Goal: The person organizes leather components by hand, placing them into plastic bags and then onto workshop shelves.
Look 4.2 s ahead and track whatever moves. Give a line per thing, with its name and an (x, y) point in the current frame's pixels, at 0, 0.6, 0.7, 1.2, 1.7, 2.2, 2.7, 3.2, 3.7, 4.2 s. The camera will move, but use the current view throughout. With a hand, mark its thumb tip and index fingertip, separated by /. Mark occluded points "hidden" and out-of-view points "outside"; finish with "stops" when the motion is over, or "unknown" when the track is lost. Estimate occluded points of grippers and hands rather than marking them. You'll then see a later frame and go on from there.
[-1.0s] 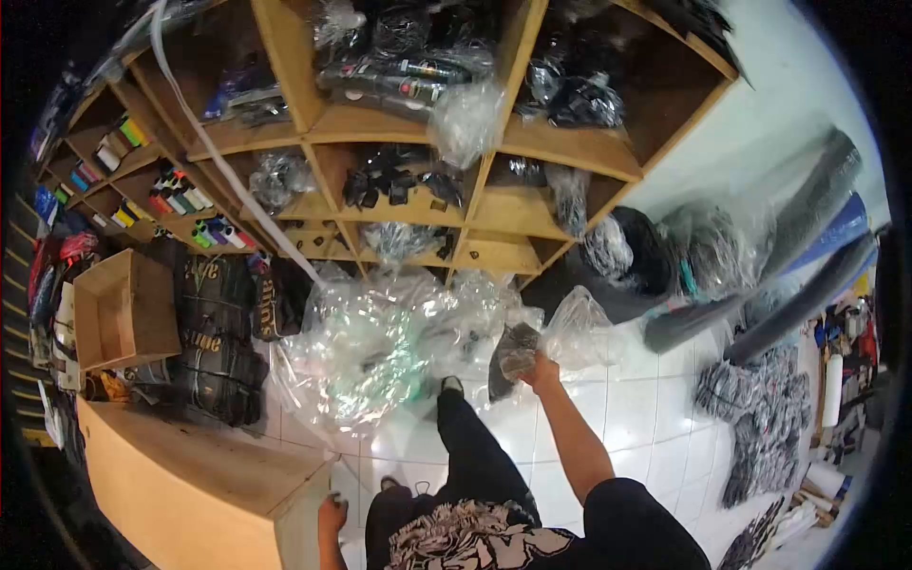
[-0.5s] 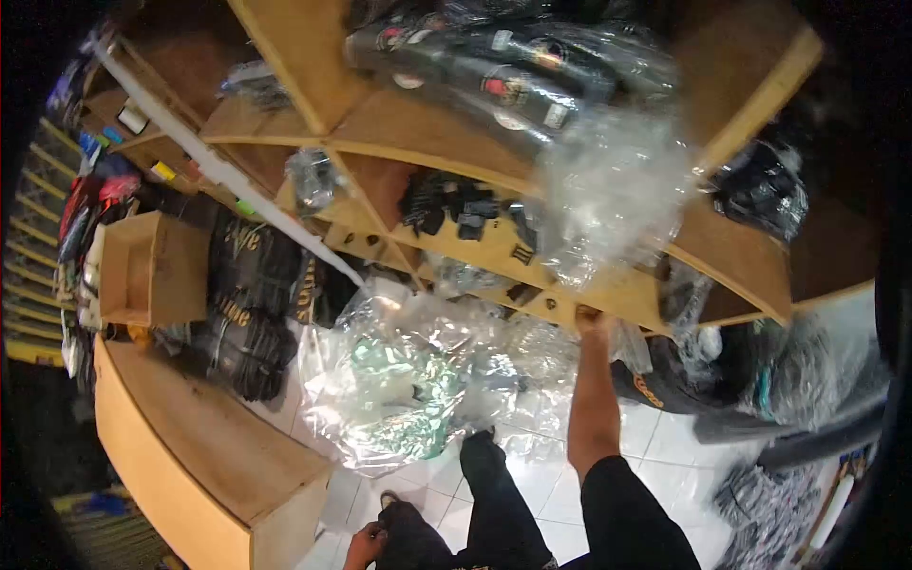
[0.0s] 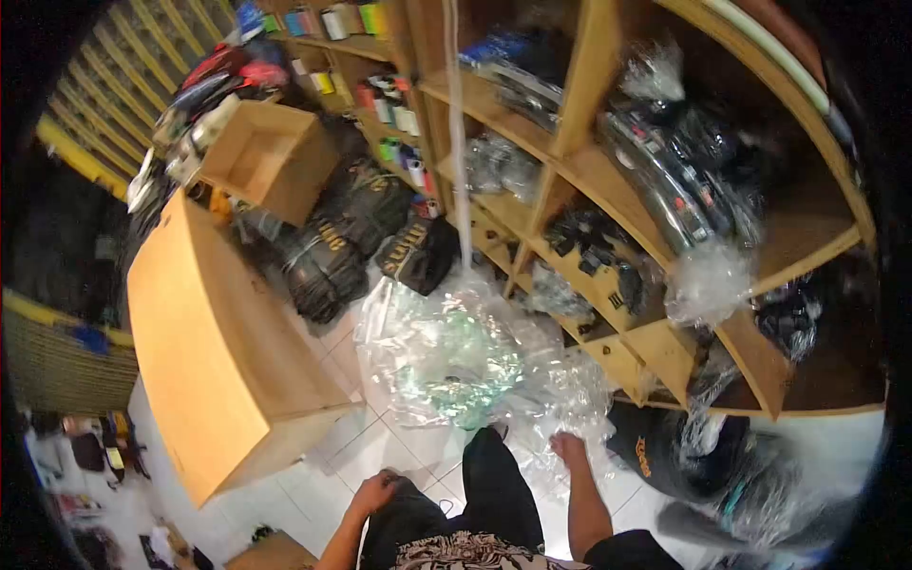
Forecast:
long clear plastic bag: hidden hidden (228, 466) (228, 466) (228, 466) (228, 466) (227, 466) (190, 483) (202, 482) (192, 493)
small clear plastic bag: hidden hidden hidden (252, 437) (252, 437) (252, 437) (250, 440) (248, 442) (248, 442) (232, 470)
left hand: (395, 485)/(392, 477) outside outside outside (223, 566)/(223, 563) (214, 499)/(209, 495) (235, 484)/(233, 481) (187, 491)/(192, 490) (202, 493)/(202, 490) (193, 505)/(194, 502)
right hand: (559, 436)/(555, 433) (362, 482)/(366, 480) (324, 497)/(327, 492) (235, 531)/(237, 528) (182, 510)/(187, 509) (230, 467)/(233, 451) (258, 450)/(258, 442) (196, 501)/(197, 494) (248, 455)/(249, 435) (241, 480)/(244, 478)

